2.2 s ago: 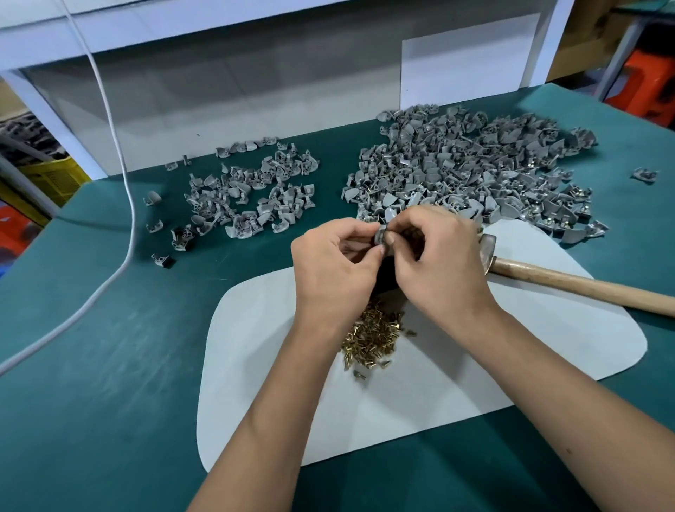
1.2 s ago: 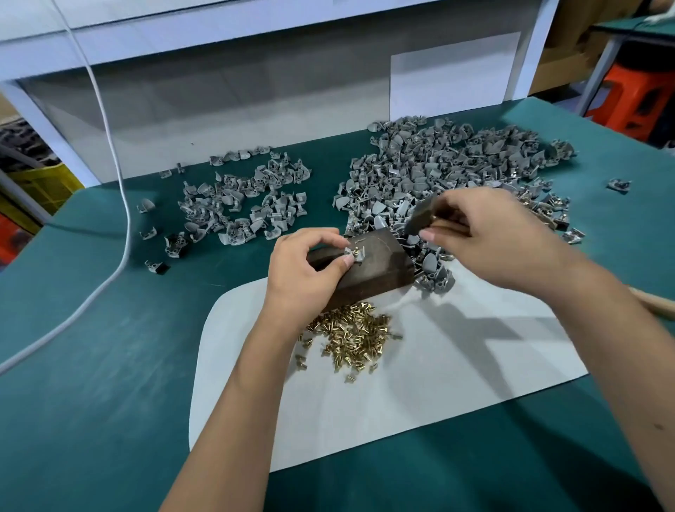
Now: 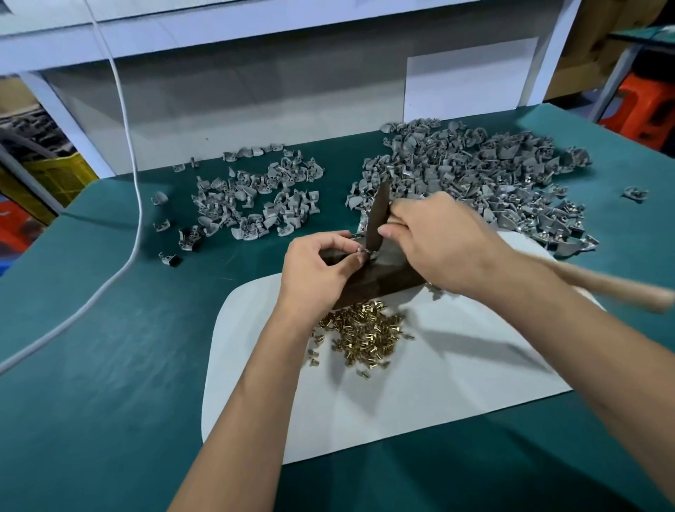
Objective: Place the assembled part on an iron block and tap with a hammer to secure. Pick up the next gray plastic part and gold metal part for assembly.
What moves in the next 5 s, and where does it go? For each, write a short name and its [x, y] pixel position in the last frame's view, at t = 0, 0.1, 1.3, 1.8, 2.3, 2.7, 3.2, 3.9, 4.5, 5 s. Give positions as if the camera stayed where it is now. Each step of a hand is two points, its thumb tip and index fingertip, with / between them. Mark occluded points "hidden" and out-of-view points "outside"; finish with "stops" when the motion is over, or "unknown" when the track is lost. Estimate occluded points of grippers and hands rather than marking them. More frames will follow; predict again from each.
hammer with wooden handle: [378, 216] [380, 202] [480, 274] [531, 288] stops
small gray plastic part: [366, 253] [369, 251] [368, 250] [378, 223] hidden hidden hidden hidden hidden hidden
small gray plastic part: hidden hidden hidden hidden hidden hidden [285, 225] [300, 244] [324, 231] [363, 241]
small gold rivet: hidden hidden hidden hidden hidden hidden [333, 302] [407, 233] [380, 239] [371, 246]
left hand: [365, 255]/[363, 256] [364, 254]/[363, 255] [360, 249]/[365, 249] [315, 230]/[322, 236] [302, 241]/[292, 228] [295, 234]/[289, 220] [284, 233]/[288, 216] [292, 241]/[299, 228] [334, 244]/[326, 218] [368, 260]/[362, 230]
right hand: [379, 222]/[393, 234] [384, 200]/[399, 212] [495, 277]/[499, 278] [380, 217]/[387, 216] [291, 373]/[295, 352] [326, 336]/[330, 335] [336, 298]/[333, 297] [419, 234]/[407, 224] [396, 237]/[386, 228] [374, 246]/[388, 221]

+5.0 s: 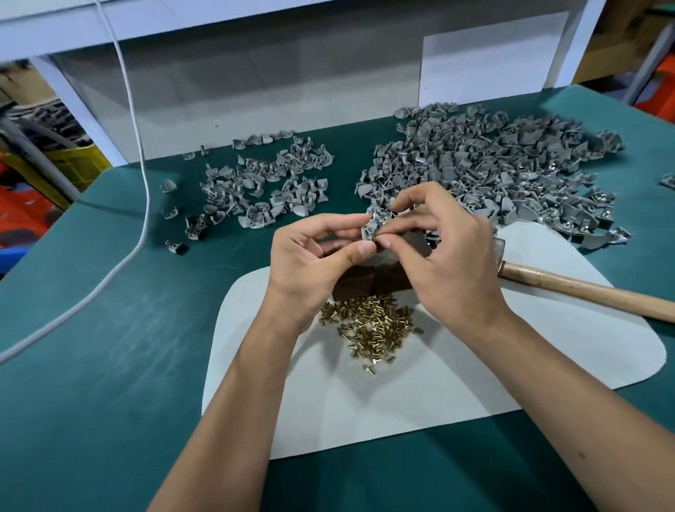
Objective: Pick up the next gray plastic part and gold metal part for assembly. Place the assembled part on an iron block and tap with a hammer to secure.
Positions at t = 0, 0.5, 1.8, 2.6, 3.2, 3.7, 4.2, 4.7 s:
hammer with wooden handle: [557, 283] [557, 283] [557, 283] [492, 275] [463, 193] [393, 208] [397, 167] [391, 204]
small gray plastic part: [370, 229] [375, 236] [383, 234] [376, 228] [379, 248] stops
small gold rivet: [378, 234] [382, 240] [388, 234] [378, 227] [380, 245] stops
left hand: [374, 250]/[369, 218] [385, 256]/[372, 232] [385, 252]/[378, 234] [383, 242]/[371, 216] [372, 253]/[369, 245] [371, 253]/[369, 252] stops
right hand: [381, 235]/[397, 208] [390, 241]/[396, 236] [400, 230]/[396, 227] [474, 223]/[474, 224] [466, 206]/[470, 222] [399, 215]/[415, 232] [397, 183]/[409, 192] [399, 200]/[413, 210]

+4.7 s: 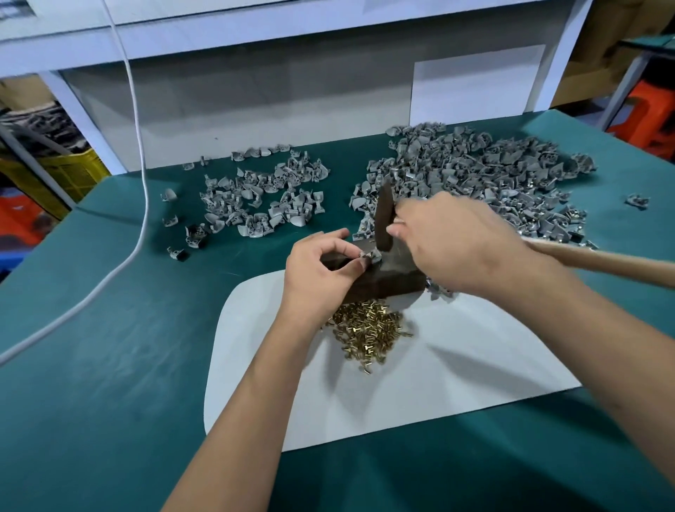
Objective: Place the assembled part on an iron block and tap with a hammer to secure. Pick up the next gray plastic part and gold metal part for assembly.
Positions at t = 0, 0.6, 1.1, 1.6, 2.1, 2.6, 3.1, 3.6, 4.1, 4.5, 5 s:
hammer with wooden handle: [385, 217] [384, 219] [483, 258] [530, 288] stops
small gray plastic part: [372, 257] [369, 257] [386, 265] [386, 262] [389, 212] hidden hidden hidden hidden hidden hidden
small gray plastic part: hidden hidden hidden hidden hidden hidden [258, 224] [266, 225] [264, 229] [325, 221] [362, 242]
small gold rivet: [372, 255] [370, 256] [388, 262] [387, 259] hidden hidden hidden hidden hidden hidden hidden
left hand: [366, 262]/[365, 260] [364, 262]/[364, 261] [373, 264]/[377, 267] [371, 262]/[377, 264] [278, 232]/[295, 239] [255, 224]/[277, 226] [261, 227]/[274, 229] [266, 237]/[260, 227] [265, 233]/[261, 232] [326, 232]/[320, 214] [362, 257]/[359, 228]
right hand: [391, 213]/[404, 223] [387, 222]/[399, 229] [498, 272]/[499, 271] [382, 269]/[383, 261] [375, 208]/[401, 215] [317, 221]/[310, 203] [307, 225]/[305, 215] [283, 263]/[287, 254] [290, 298]/[292, 305] [378, 241]/[371, 236] [378, 247]/[375, 234]

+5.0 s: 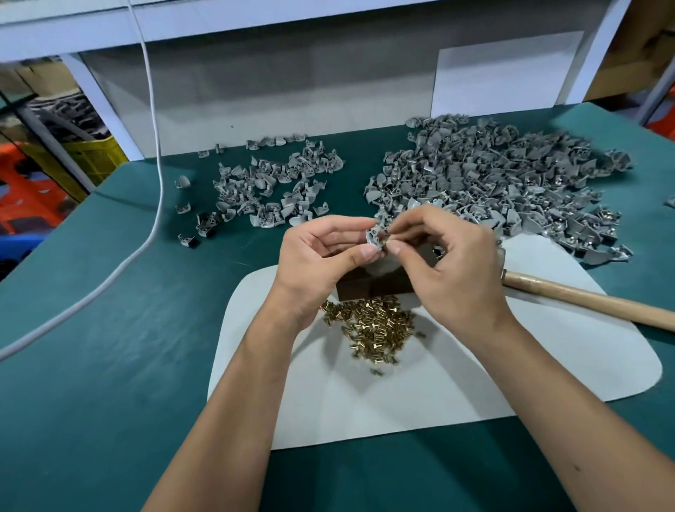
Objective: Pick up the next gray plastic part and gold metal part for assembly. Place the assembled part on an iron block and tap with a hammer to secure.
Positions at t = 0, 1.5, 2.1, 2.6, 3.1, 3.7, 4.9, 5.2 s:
hammer with wooden handle: [559, 292] [559, 292] [559, 292] [559, 292] [493, 279] [447, 205] [394, 203] [394, 205]
small gray plastic part: [377, 236] [379, 240] [391, 235] [393, 238] [384, 224] [386, 253] stops
small gold rivet: [385, 241] [385, 242] [395, 237] [396, 239] [385, 223] [387, 251] stops
left hand: [376, 252]/[374, 222] [373, 244]/[380, 228] [388, 247]/[388, 231] [391, 255]/[400, 239] [381, 239]/[376, 225] [378, 257]/[378, 251] stops
right hand: [393, 242]/[390, 229] [397, 238]/[395, 234] [408, 234]/[404, 232] [409, 240]/[405, 240] [505, 273]/[502, 265] [444, 226]/[438, 224] [401, 205]/[420, 217] [406, 210]/[418, 221]

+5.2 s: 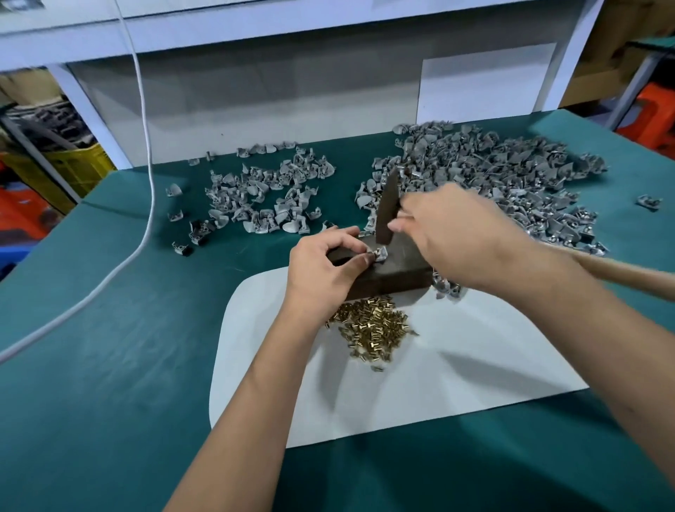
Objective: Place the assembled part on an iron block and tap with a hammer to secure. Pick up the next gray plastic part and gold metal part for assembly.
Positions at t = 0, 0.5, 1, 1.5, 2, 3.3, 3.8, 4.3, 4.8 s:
hammer with wooden handle: [387, 208] [387, 218] [489, 240] [546, 291] stops
small gray plastic part: [379, 253] [376, 256] [382, 257] [383, 258] [418, 215] hidden hidden hidden hidden
small gray plastic part: hidden hidden hidden hidden [326, 227] [303, 230] [278, 237] [301, 225] [372, 231]
small gold rivet: hidden hidden hidden hidden hidden hidden hidden [317, 291] [381, 234]
left hand: [370, 258]/[370, 256] [370, 257]/[371, 255] [371, 256]/[374, 257] [370, 257]/[374, 257] [290, 241]/[301, 230] [313, 243]/[307, 218] [274, 237]/[276, 238] [299, 226]/[298, 222] [370, 245]/[366, 224]
right hand: [396, 213]/[408, 223] [386, 230]/[401, 236] [497, 253]/[510, 253] [408, 251]/[408, 237] [407, 222]/[409, 207] [304, 227]/[304, 230] [317, 293]/[319, 294] [321, 283]/[315, 285] [392, 242]/[383, 232]

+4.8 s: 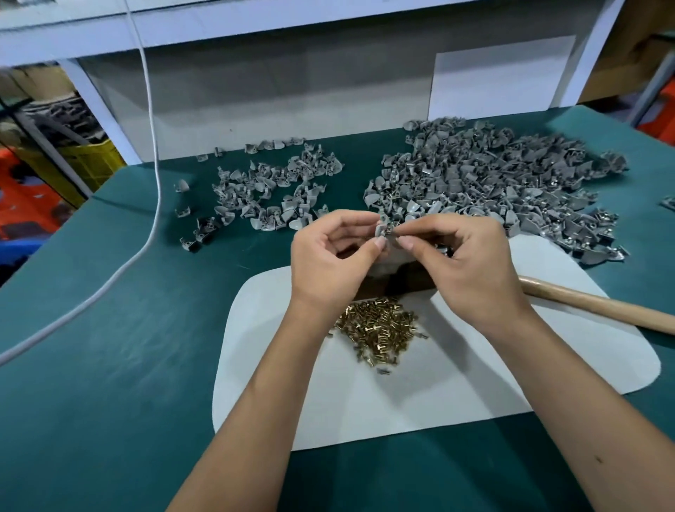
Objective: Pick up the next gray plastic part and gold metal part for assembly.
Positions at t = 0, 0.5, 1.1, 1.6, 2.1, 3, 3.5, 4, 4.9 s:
small gray plastic part: [383, 230] [394, 234] [398, 237] [397, 237] [399, 240] [396, 241] [400, 235] [394, 234] [391, 254]
small gold rivet: [392, 233] [400, 235] [405, 235] [403, 240] [404, 242] [402, 242] [407, 238] [403, 237] [398, 256]
left hand: [380, 244]/[377, 223] [391, 248]/[386, 235] [393, 250]/[392, 239] [391, 251]/[394, 240] [396, 252]/[399, 243] [401, 256]/[397, 229] [404, 254]/[398, 222] [393, 251]/[394, 225] [401, 273]/[391, 255]
right hand: [403, 241]/[395, 231] [405, 238]/[412, 215] [410, 239]/[407, 227] [407, 243]/[411, 226] [411, 246]/[414, 226] [409, 243]/[409, 229] [416, 237]/[414, 236] [410, 237]/[406, 239] [402, 255]/[398, 258]

